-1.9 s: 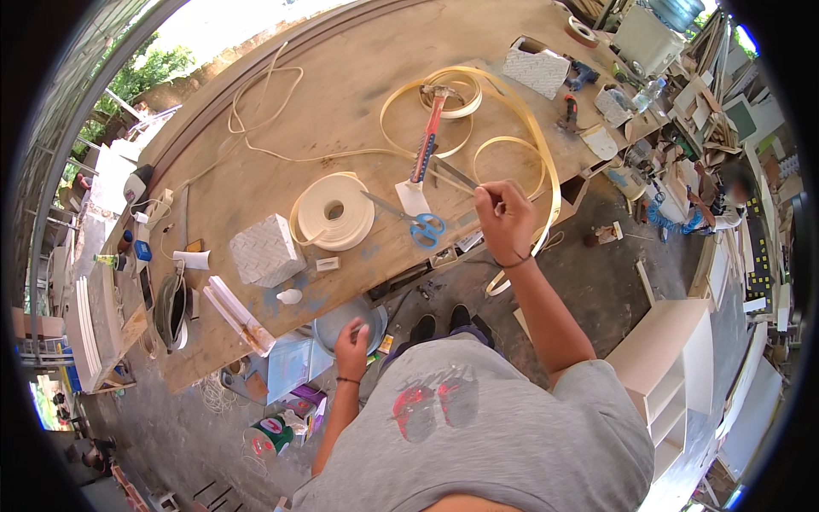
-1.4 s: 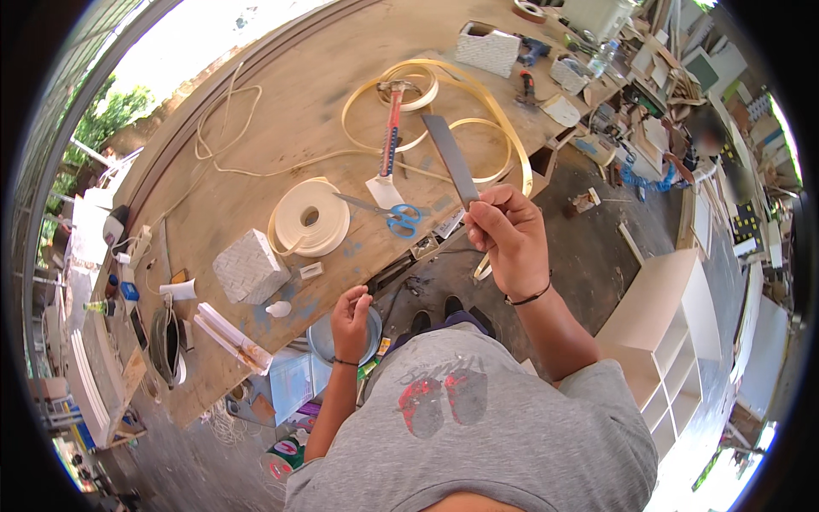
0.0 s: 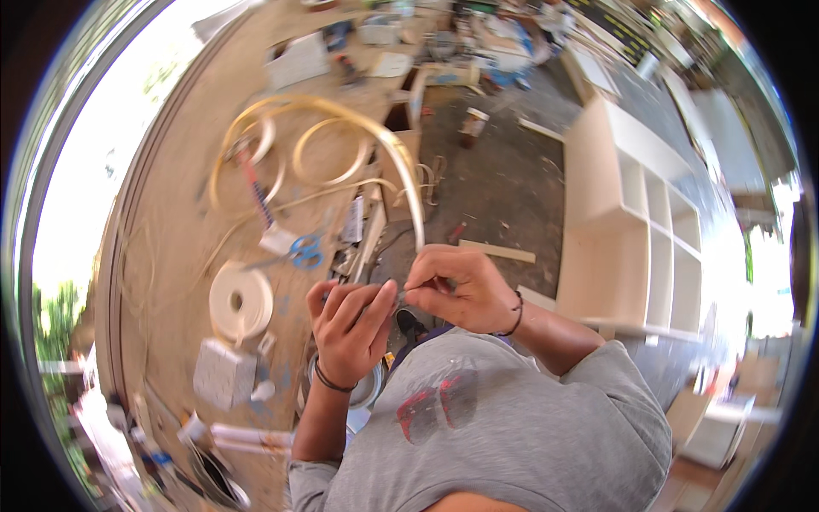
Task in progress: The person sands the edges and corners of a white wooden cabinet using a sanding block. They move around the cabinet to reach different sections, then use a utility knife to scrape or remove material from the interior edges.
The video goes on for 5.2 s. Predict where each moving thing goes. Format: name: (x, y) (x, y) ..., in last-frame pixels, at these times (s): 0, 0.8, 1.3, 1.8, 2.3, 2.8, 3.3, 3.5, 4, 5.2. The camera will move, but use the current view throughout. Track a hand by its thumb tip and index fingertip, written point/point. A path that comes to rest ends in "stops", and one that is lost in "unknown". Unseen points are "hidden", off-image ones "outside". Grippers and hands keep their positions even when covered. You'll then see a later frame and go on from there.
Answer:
flat metal blade: (377, 292) (590, 336) (624, 367) (638, 287) (644, 232) (637, 232) (638, 223) (621, 217) (644, 224) (640, 225)
left hand: (389, 306)/(393, 287) (564, 338)/(576, 327) (612, 367)/(620, 362) (629, 292)/(630, 288) (622, 209)/(620, 210) (598, 140)/(593, 142) (604, 148)/(596, 145) stops
right hand: (413, 298)/(415, 292) (609, 341)/(608, 344) (631, 373)/(631, 373) (650, 286)/(646, 284) (641, 229)/(640, 227) (637, 237)/(639, 233) (641, 230)/(639, 225) (625, 223)/(622, 218) (646, 225)/(643, 224) (639, 227)/(637, 225)

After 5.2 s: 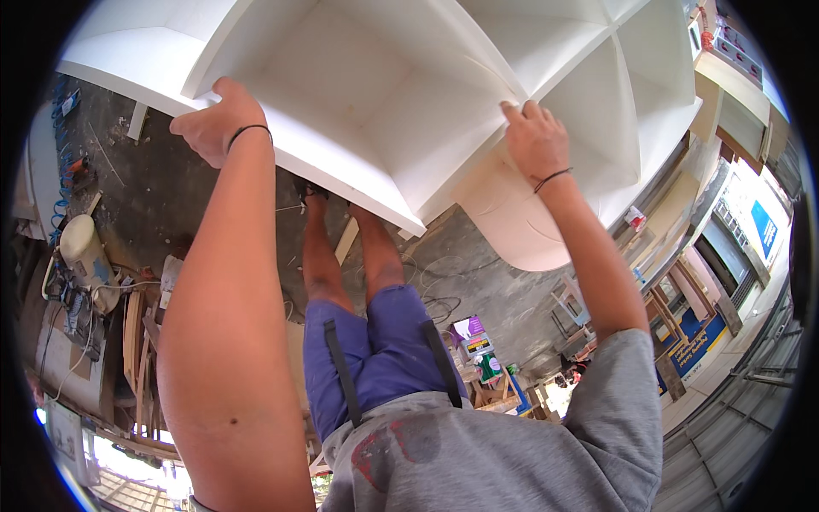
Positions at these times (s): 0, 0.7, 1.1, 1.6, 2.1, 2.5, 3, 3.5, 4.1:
flat metal blade: (508, 108) (432, 188) (495, 131) (501, 166) (448, 185) (490, 131) (479, 138) (530, 121) (559, 144)
right hand: (509, 131)/(499, 112) (442, 207)/(431, 187) (506, 142)/(495, 121) (507, 181)/(496, 168) (460, 196)/(464, 191) (501, 139)/(503, 136) (487, 144)/(500, 141) (534, 131)/(538, 130) (561, 146)/(553, 142)

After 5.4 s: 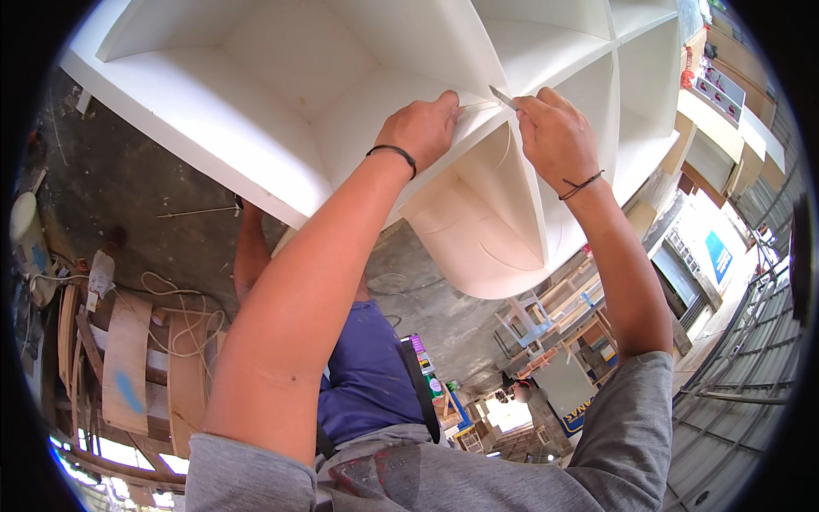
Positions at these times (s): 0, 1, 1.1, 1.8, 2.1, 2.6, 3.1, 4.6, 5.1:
flat metal blade: (504, 99) (497, 94) (499, 93) (543, 85) (555, 52) hidden hidden outside outside
thin white edge-banding sliver: (476, 105) (430, 118) (422, 122) hidden hidden hidden hidden hidden hidden
left hand: (453, 114)/(447, 115) (414, 129)/(410, 128) (408, 130)/(404, 130) outside outside outside outside outside outside
right hand: (526, 112)/(519, 109) (514, 107)/(512, 104) (518, 105)/(515, 102) (550, 87)/(542, 80) (543, 34)/(531, 29) unknown

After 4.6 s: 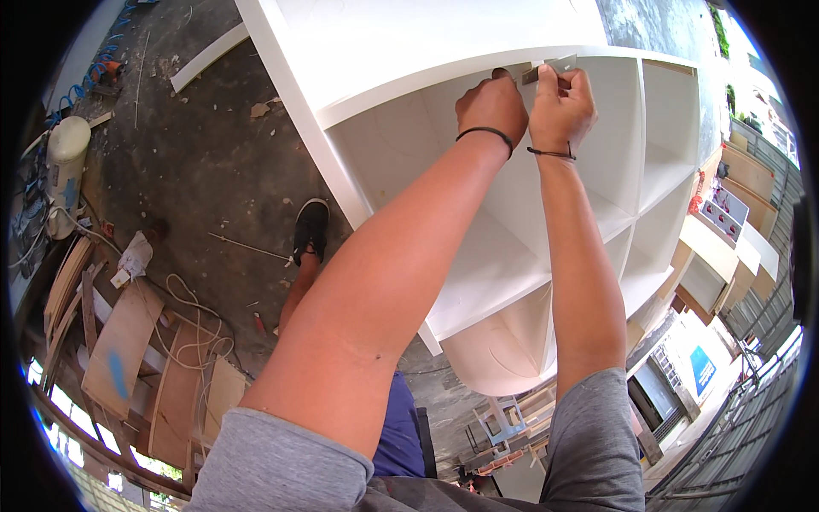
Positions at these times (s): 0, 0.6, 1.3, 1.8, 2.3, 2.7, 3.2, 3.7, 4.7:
flat metal blade: (549, 69) (542, 68) (536, 63) (600, 121) (551, 294) (466, 368) (464, 343) (476, 335) (493, 330)
left hand: (511, 88)/(500, 93) (511, 89)/(497, 92) (458, 126)/(454, 129) (499, 122)/(485, 117) (329, 105)/(259, 78) (319, 103)/(267, 117) (328, 105)/(272, 122) (331, 105)/(278, 124) (325, 93)/(277, 108)
right hand: (542, 69)/(551, 83) (536, 68)/(545, 80) (536, 63)/(544, 74) (600, 115)/(601, 119) (562, 291)/(558, 274) (472, 367)/(470, 357) (461, 355)/(466, 353) (478, 345)/(481, 330) (498, 327)/(491, 319)

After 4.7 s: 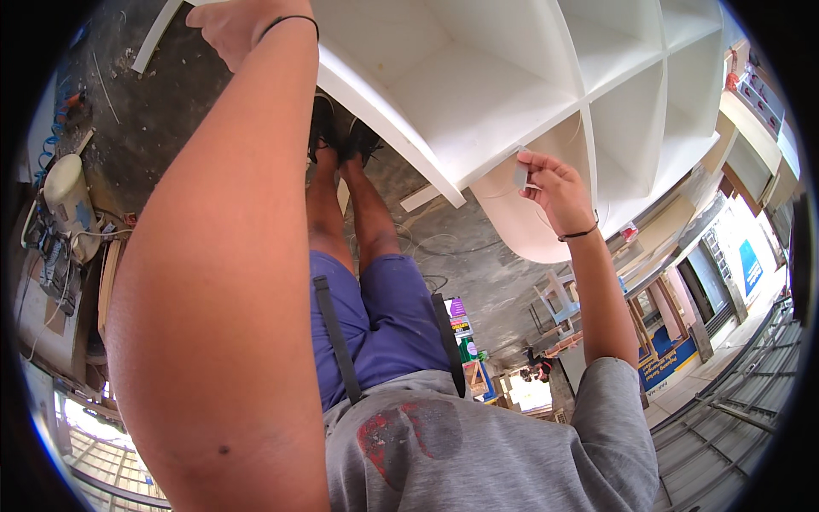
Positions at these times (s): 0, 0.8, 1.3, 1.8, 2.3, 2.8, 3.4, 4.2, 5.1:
flat metal blade: (522, 173) (533, 124) (515, 139) (514, 129) (503, 151) (465, 183) (491, 161) (461, 187) (476, 171)
right hand: (527, 167)/(518, 161) (544, 154)/(538, 122) (514, 173)/(505, 146) (521, 163)/(513, 130) (504, 179)/(494, 152) (484, 194)/(475, 167) (492, 181)/(487, 149) (475, 198)/(468, 172) (487, 192)/(478, 163)

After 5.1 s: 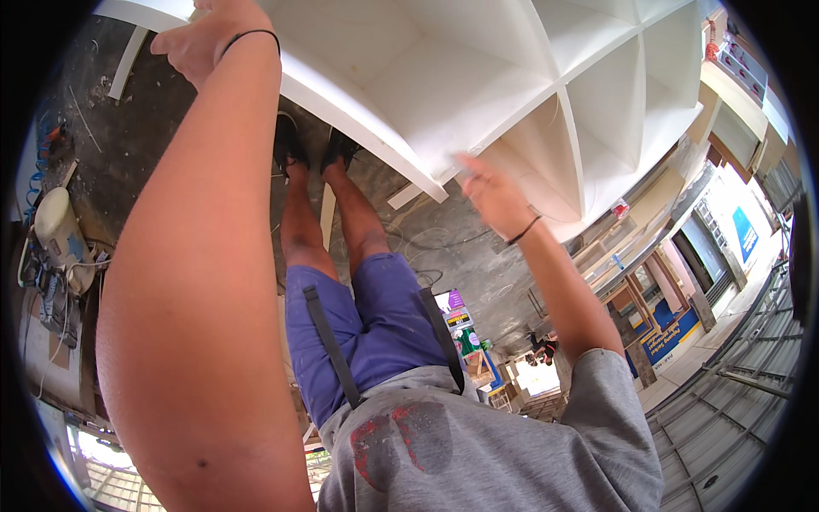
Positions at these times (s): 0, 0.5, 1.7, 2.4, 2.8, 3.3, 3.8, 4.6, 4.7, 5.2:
flat metal blade: (458, 164) (483, 127) (468, 144) (480, 131) (489, 129) (503, 106) (478, 136) (534, 93) (481, 131) (453, 159)
left hand: outside/(173, 37) outside/(180, 33) outside/(182, 35) outside/(177, 34) outside/(176, 29) outside/(177, 33) outside/(183, 35) (215, 1)/(195, 40) stops
right hand: (471, 185)/(459, 156) (484, 170)/(475, 141) (473, 175)/(460, 153) (487, 168)/(475, 138) (489, 164)/(480, 132) (506, 147)/(495, 115) (493, 157)/(479, 131) (534, 115)/(522, 94) (493, 147)/(483, 129) (480, 168)/(464, 143)

